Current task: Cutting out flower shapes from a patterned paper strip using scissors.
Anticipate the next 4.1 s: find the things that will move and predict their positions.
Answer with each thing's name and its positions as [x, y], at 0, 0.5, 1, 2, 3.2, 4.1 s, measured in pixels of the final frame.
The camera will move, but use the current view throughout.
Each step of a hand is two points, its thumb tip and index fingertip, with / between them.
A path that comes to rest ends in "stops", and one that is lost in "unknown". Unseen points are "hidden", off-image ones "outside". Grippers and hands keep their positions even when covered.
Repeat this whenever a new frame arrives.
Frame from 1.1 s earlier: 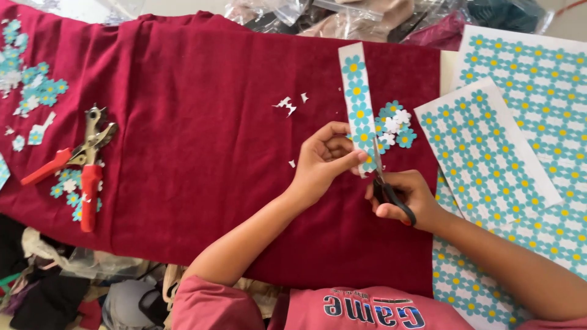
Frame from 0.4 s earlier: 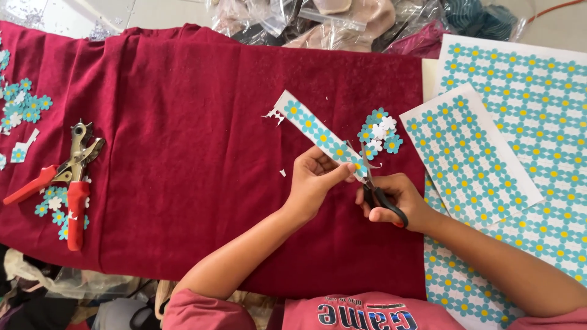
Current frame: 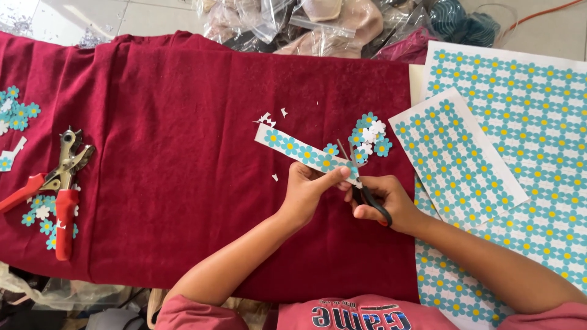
flower-patterned paper strip: [307, 155] [310, 157] [311, 172] [311, 170] [304, 161] [305, 147]
left hand: [350, 172]/[344, 173] [360, 173]/[352, 177] [352, 174]/[343, 189] [358, 180]/[349, 186] [346, 165]/[346, 165] [348, 168]/[343, 160]
right hand: [349, 212]/[347, 202] [358, 221]/[348, 211] [339, 220]/[347, 215] [340, 218]/[353, 213] [341, 211]/[346, 205] [343, 212]/[350, 207]

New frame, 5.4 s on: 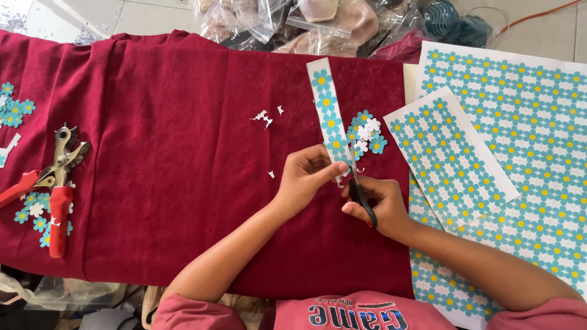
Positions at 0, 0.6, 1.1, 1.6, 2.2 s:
flower-patterned paper strip: [330, 119] [329, 122] [343, 115] [353, 112] [352, 113]
left hand: [351, 165]/[344, 164] [349, 168]/[342, 166] [342, 162]/[332, 138] [341, 162]/[333, 138] [340, 163]/[335, 144]

